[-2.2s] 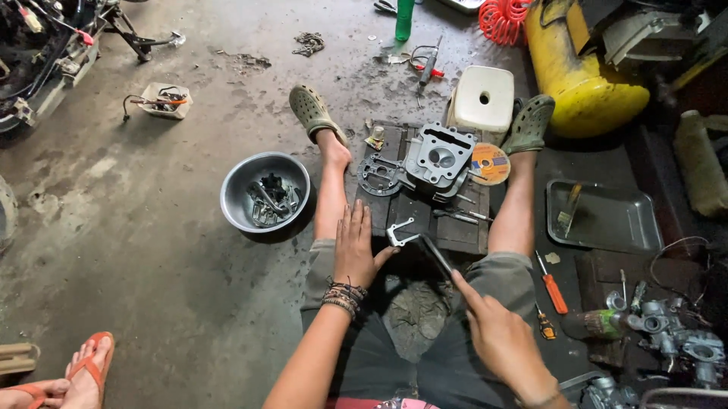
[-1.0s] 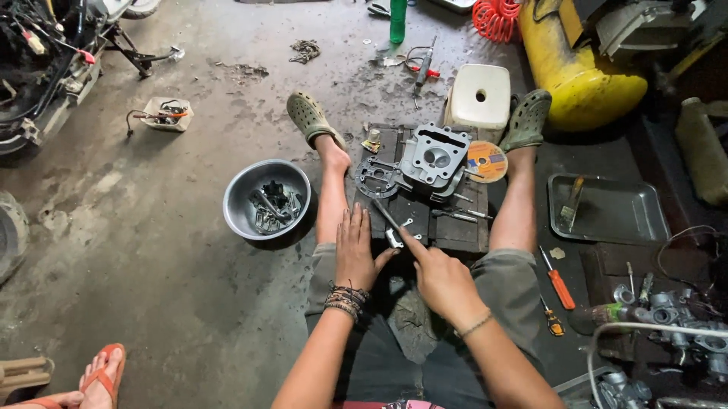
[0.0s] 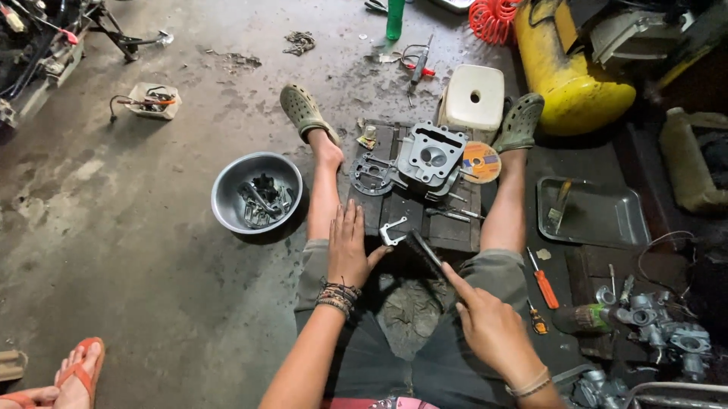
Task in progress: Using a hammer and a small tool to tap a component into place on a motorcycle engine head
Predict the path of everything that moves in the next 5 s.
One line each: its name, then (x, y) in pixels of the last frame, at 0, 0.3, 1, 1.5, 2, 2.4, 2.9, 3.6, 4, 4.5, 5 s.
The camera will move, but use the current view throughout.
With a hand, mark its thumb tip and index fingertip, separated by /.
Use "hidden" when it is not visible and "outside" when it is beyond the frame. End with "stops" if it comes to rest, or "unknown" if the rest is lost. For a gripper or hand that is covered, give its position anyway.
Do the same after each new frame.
dark metal hand file: (428, 253) (398, 219) (405, 230) (415, 236) (425, 251) (397, 220) (407, 212) (394, 216) (418, 240) (426, 246) (409, 234)
right hand: (461, 307)/(445, 263) (427, 266)/(411, 230) (437, 277)/(419, 237) (445, 285)/(430, 243) (463, 300)/(444, 262) (430, 265)/(412, 230) (438, 260)/(421, 224) (427, 259)/(408, 226) (452, 288)/(434, 247) (462, 301)/(443, 257) (443, 284)/(425, 244)

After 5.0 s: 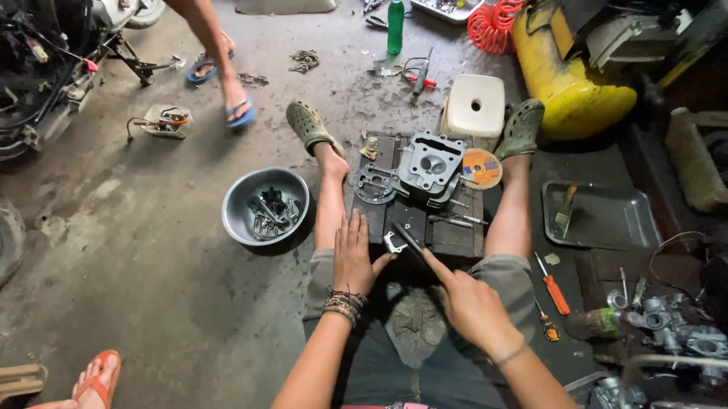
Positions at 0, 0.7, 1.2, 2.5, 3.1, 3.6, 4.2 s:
dark metal hand file: (409, 241) (423, 251) (411, 242) (420, 247) (408, 240) (395, 227) (393, 223)
right hand: (445, 290)/(425, 250) (463, 304)/(441, 259) (445, 291)/(427, 249) (459, 301)/(436, 258) (438, 290)/(423, 249) (432, 269)/(412, 236) (431, 269)/(408, 234)

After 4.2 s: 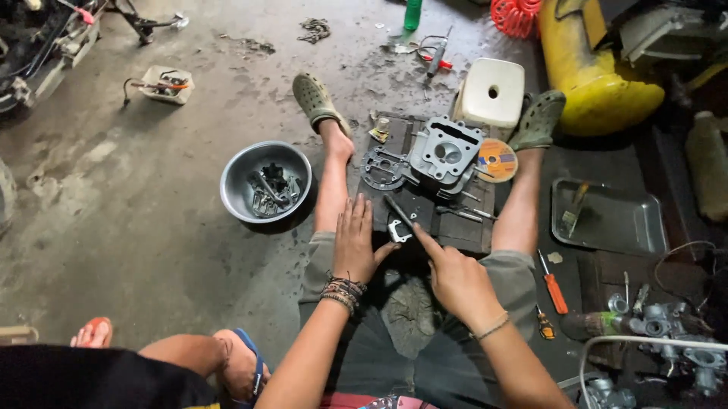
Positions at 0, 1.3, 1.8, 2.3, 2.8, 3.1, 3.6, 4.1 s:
dark metal hand file: (400, 212) (409, 219) (439, 246) (421, 227) (412, 207) (430, 242) (421, 230) (415, 216)
right hand: (436, 263)/(415, 225) (440, 270)/(426, 229) (474, 301)/(458, 255) (452, 277)/(438, 238) (439, 259)/(426, 221) (466, 299)/(448, 256) (458, 284)/(438, 242) (439, 272)/(430, 231)

